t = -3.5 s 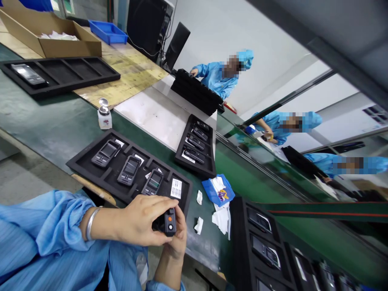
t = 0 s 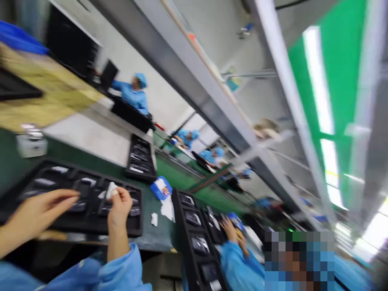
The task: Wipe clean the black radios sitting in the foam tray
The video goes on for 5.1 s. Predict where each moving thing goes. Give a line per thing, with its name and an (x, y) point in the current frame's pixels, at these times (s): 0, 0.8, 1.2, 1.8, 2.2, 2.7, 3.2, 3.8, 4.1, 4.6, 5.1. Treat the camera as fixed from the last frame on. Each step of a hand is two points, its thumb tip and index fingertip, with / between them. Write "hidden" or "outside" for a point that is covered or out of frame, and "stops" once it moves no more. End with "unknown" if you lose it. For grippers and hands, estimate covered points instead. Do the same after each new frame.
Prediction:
white cleaning wipe: (112, 191) (49, 208) (46, 211) (43, 188) (56, 182) (47, 188) (53, 182) (44, 183) (52, 195) (52, 176) (53, 193)
right hand: (125, 189)/(118, 189) (54, 200)/(54, 200) (52, 203)/(51, 206) (48, 189)/(39, 189) (57, 185)/(48, 183) (57, 186)/(46, 184) (59, 183)/(49, 181) (52, 184)/(41, 182) (58, 194)/(45, 194) (59, 177)/(49, 177) (60, 189)/(50, 190)

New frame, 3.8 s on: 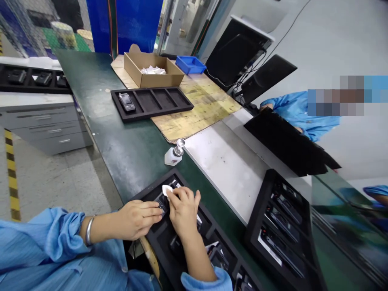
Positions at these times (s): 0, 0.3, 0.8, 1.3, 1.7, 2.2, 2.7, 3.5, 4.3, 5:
white cleaning wipe: (167, 191) (168, 209) (173, 187) (169, 208) (167, 200) (195, 225) (190, 218) (192, 242) (190, 219) (232, 268)
left hand: (151, 223)/(164, 217) (151, 224)/(164, 218) (151, 223)/(164, 218) (150, 223)/(164, 217) (150, 223)/(163, 218) (168, 285)/(184, 270) (169, 280)/(183, 266) (169, 279)/(179, 267) (168, 279)/(178, 267) outside
right hand: (172, 196)/(166, 189) (172, 214)/(164, 207) (178, 193)/(172, 188) (175, 209)/(168, 204) (171, 206)/(164, 200) (203, 235)/(194, 227) (197, 235)/(189, 225) (201, 246)/(193, 237) (195, 229)/(188, 221) (242, 278)/(229, 265)

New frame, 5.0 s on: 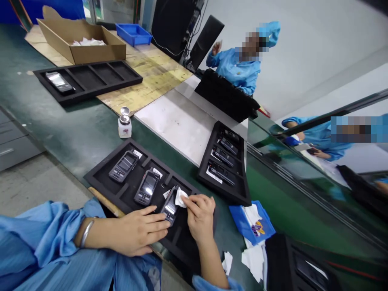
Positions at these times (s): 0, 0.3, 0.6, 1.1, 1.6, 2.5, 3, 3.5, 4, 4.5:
white cleaning wipe: (181, 198) (170, 201) (169, 206) (183, 210) (173, 207) (200, 213) (200, 208) (210, 229) (202, 222) (209, 234)
left hand: (150, 251)/(166, 233) (157, 244)/(173, 233) (157, 244)/(171, 234) (158, 242)/(169, 233) (157, 242)/(167, 234) (190, 276)/(206, 255) (188, 271)/(211, 256) (189, 268)/(208, 254) stops
right hand: (188, 201)/(179, 197) (177, 208)/(168, 202) (174, 212)/(168, 208) (189, 217)/(181, 210) (180, 209)/(174, 204) (206, 221)/(197, 214) (206, 212)/(198, 209) (218, 230)/(207, 225) (208, 227)/(201, 222) (219, 235)/(207, 229)

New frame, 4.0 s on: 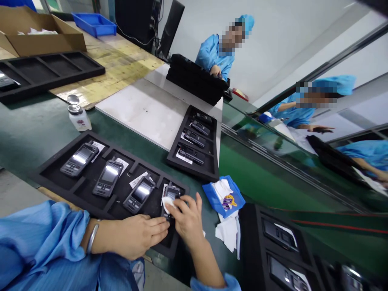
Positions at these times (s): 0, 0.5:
white cleaning wipe: (167, 204) (175, 214)
right hand: (173, 207)/(165, 205) (183, 214)/(173, 210)

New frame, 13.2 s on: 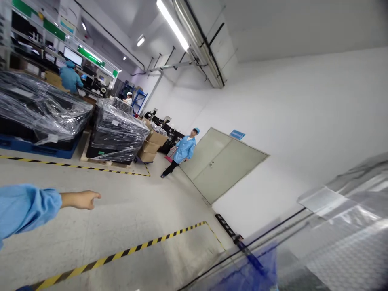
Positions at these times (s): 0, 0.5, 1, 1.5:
left hand: (88, 210)/(98, 200) (81, 187)/(94, 178) (81, 201)/(90, 197) (87, 179)/(101, 175)

